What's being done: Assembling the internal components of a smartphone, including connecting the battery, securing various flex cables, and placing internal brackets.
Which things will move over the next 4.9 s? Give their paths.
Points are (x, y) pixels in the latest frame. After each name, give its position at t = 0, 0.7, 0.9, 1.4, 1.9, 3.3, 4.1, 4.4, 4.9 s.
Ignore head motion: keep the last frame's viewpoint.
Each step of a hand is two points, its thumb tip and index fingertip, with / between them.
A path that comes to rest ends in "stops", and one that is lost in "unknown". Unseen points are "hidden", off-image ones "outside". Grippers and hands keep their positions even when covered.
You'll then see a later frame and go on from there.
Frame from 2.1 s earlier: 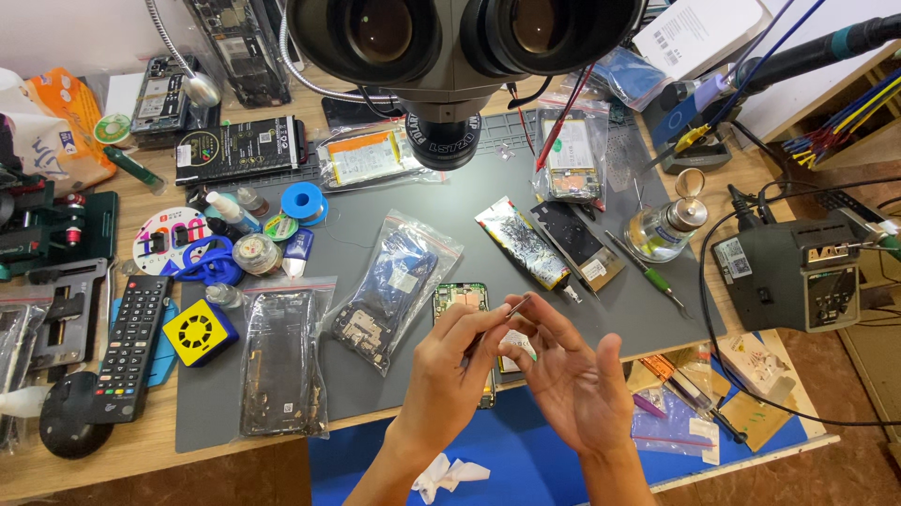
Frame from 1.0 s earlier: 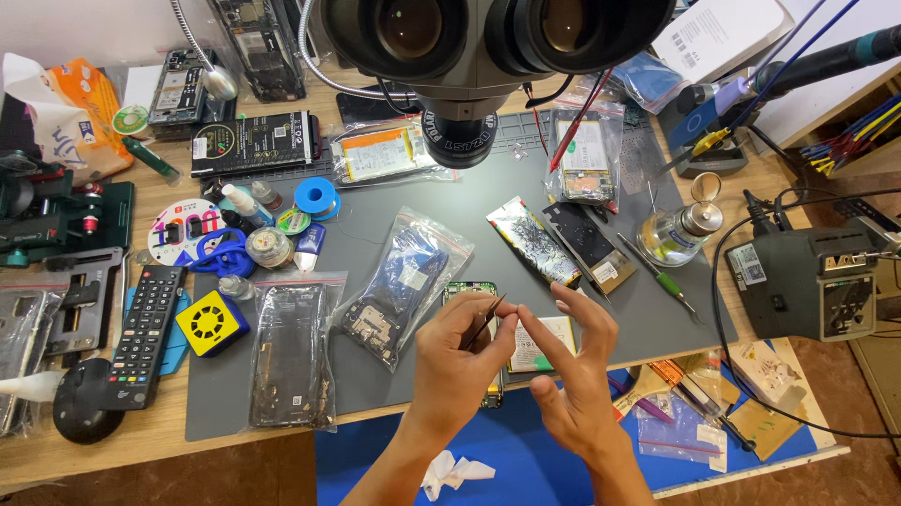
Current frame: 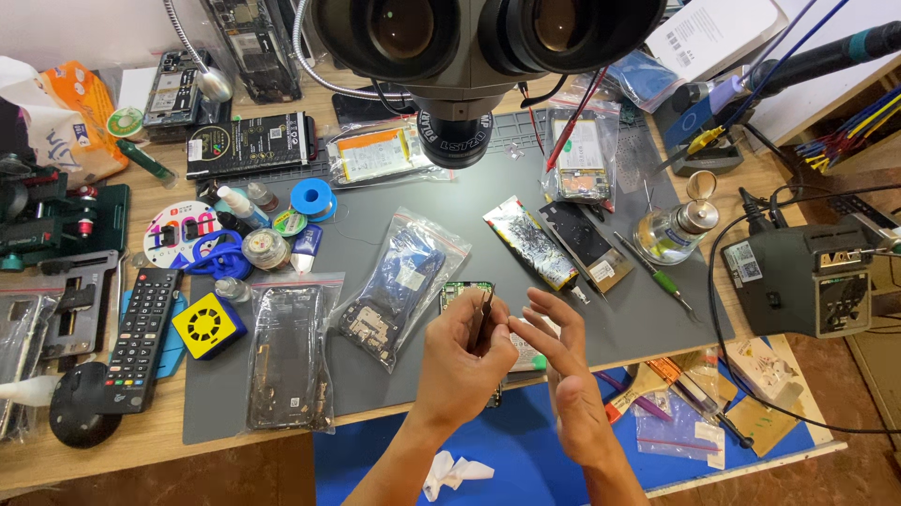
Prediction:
metal tweezers: (480, 322) (486, 324) (485, 322) (502, 320) (541, 352) (593, 331) (606, 347) (613, 349) (637, 332)
left hand: (501, 331)/(500, 331) (512, 317)/(513, 322) (506, 324)/(505, 333) (521, 319)/(524, 328) (539, 315)/(571, 321) (583, 349)/(594, 314) (597, 360)/(610, 333) (603, 363)/(615, 335) (626, 349)/(630, 328)
right hand: (576, 380)/(510, 325) (541, 383)/(521, 314) (537, 388)/(514, 323) (568, 355)/(588, 371) (601, 345)/(603, 346) (706, 231)/(716, 211) (697, 236)/(708, 211) (691, 232)/(702, 213) (740, 248)/(763, 253)

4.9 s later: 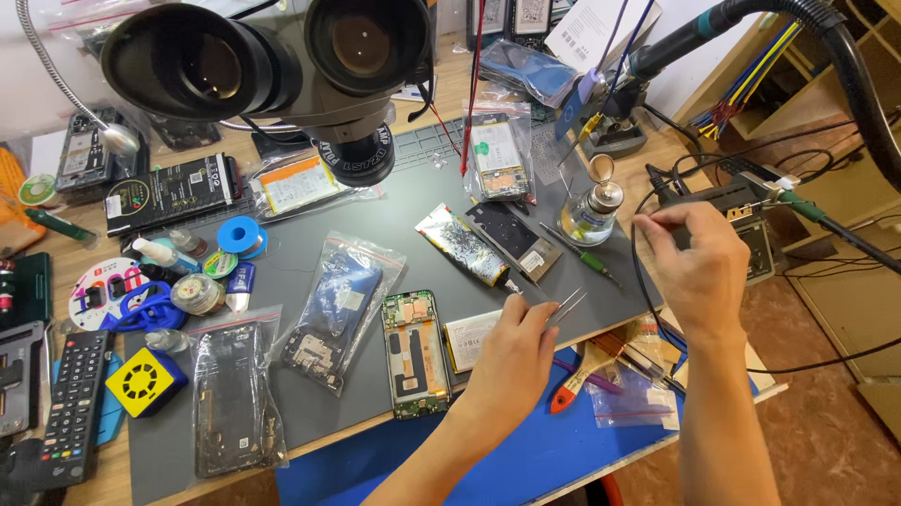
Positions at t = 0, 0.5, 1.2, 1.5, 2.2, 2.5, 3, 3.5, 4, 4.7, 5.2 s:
metal tweezers: (560, 312) (581, 283) (554, 307) stops
crumpled white tissue: (433, 480) (433, 480) (433, 480) (433, 480) (409, 465) (342, 442) (338, 453) (312, 434) (307, 424) (294, 441) (310, 476)
left hand: (554, 330)/(556, 310) (558, 307)/(565, 297) (528, 338)/(529, 321) (435, 369)/(439, 348) (411, 477)/(410, 486) (357, 480)/(372, 467) (331, 492)/(326, 448) (311, 464)/(300, 422) (288, 453)/(296, 411) (302, 467)/(289, 427) (338, 503)/(314, 473)
right hand: (636, 219)/(655, 220) (645, 284)/(647, 284) (601, 323)/(594, 329) (565, 351)/(576, 357) (441, 463)/(430, 453) (386, 481)/(361, 450) (356, 465)/(344, 466) (378, 397)/(355, 438) (348, 434)/(356, 440) (303, 446)/(275, 411) (317, 481)/(329, 475)

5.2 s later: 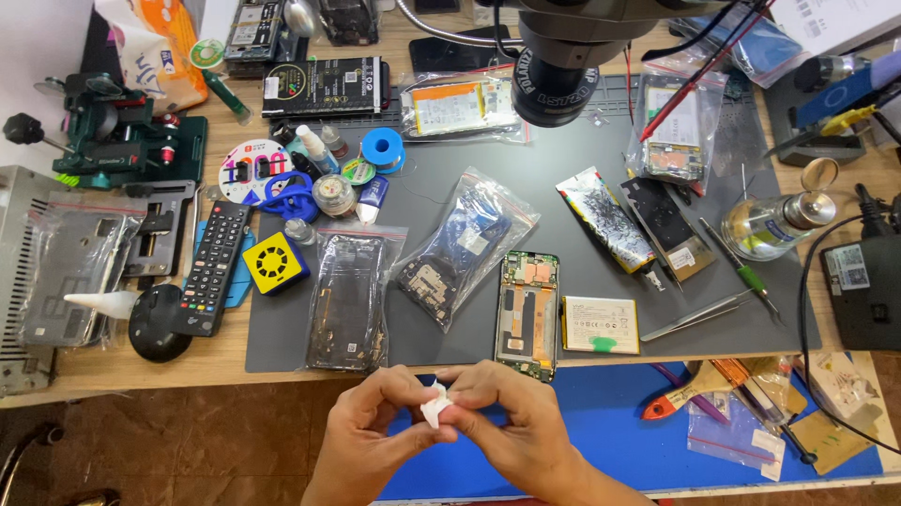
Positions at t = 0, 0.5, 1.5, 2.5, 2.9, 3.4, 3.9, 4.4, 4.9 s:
crumpled white tissue: (436, 405) (541, 420) (547, 436) stops
opened smartphone with exposed circuit board: (528, 313) (528, 313) (538, 316) (522, 324) (504, 338) (486, 317) (498, 320) (504, 321) (504, 323)
white phone battery with green tab: (600, 325) (600, 325) (600, 325) (600, 325) (600, 325) (600, 325) (625, 303) (527, 330) (516, 334)
left hand: (455, 438)/(436, 402) (475, 387)/(490, 359) (506, 330)/(512, 308) (515, 335)/(542, 278) (484, 350)/(538, 289) (461, 333)/(509, 267) (480, 346)/(518, 271) (492, 354)/(517, 270) (490, 356)/(520, 274)
right hand: (446, 413)/(458, 411) (549, 432)/(533, 393) (571, 372)/(553, 394) (567, 328)/(562, 321) (554, 330)/(551, 330) (607, 354)/(612, 293) (656, 321)/(644, 300) (557, 330)/(551, 300) (547, 335)/(536, 300)

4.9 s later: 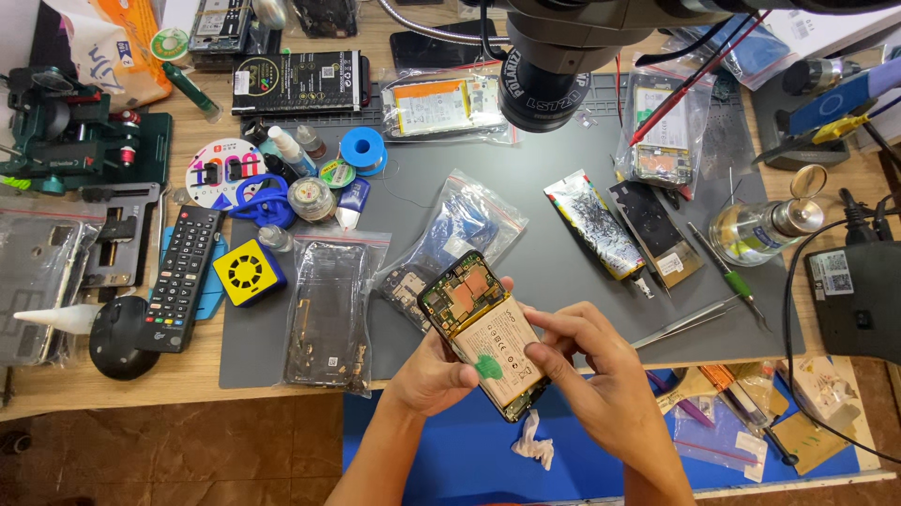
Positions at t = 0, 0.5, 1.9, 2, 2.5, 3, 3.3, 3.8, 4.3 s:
opened smartphone with exposed circuit board: (490, 336) (489, 338) (498, 336) (497, 336) (492, 337) (492, 326) (480, 297) (487, 301) (490, 302)
white phone battery with green tab: (503, 350) (500, 354) (514, 352) (512, 352) (505, 353) (502, 340) (485, 309) (491, 309) (493, 312)
left hand: (475, 373)/(506, 282) (471, 378)/(508, 285) (493, 382)/(512, 285) (491, 381)/(511, 283) (482, 384)/(511, 284) (452, 335)/(521, 297) (488, 302)/(502, 263) (488, 307)/(504, 265) (485, 315)/(495, 269)
right hand: (534, 348)/(522, 311) (532, 354)/(521, 314) (549, 340)/(536, 315) (547, 339)/(537, 316) (538, 350)/(534, 326) (550, 358)/(549, 314) (600, 318)/(604, 364) (551, 291)/(549, 279) (505, 269)/(500, 253)

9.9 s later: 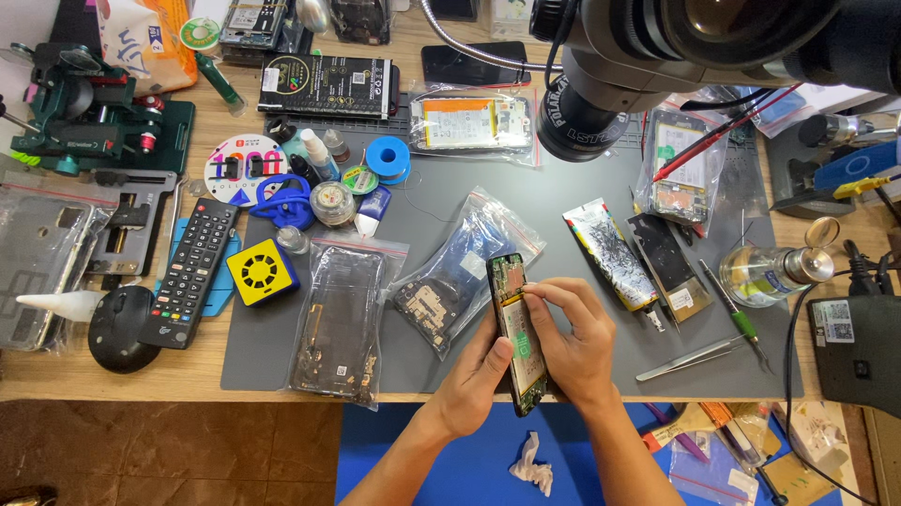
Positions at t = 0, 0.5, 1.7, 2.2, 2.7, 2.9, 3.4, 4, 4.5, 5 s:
opened smartphone with exposed circuit board: (517, 333) (517, 334) (504, 331) (511, 337) (513, 341) (511, 340) (507, 314) (524, 315) (530, 321) (537, 326)
white phone battery with green tab: (524, 346) (524, 347) (507, 344) (511, 351) (513, 357) (512, 356) (513, 330) (523, 347) hidden hidden
left hand: (506, 337)/(518, 281) (507, 338)/(519, 281) (492, 330)/(516, 289) (506, 335)/(521, 298) (510, 342)/(520, 297) (508, 338)/(517, 295) (508, 303)/(507, 277) (534, 320)/(526, 295) (538, 327)/(532, 301) (542, 334)/(532, 317)
right hand: (535, 295)/(529, 290) (534, 298)/(528, 290) (548, 315)/(555, 275) (534, 307)/(537, 240) (534, 316)/(521, 257) (529, 313)/(518, 257) (532, 341)/(542, 281) (548, 325)/(552, 268) (548, 330)/(540, 279) (551, 333)/(539, 297)

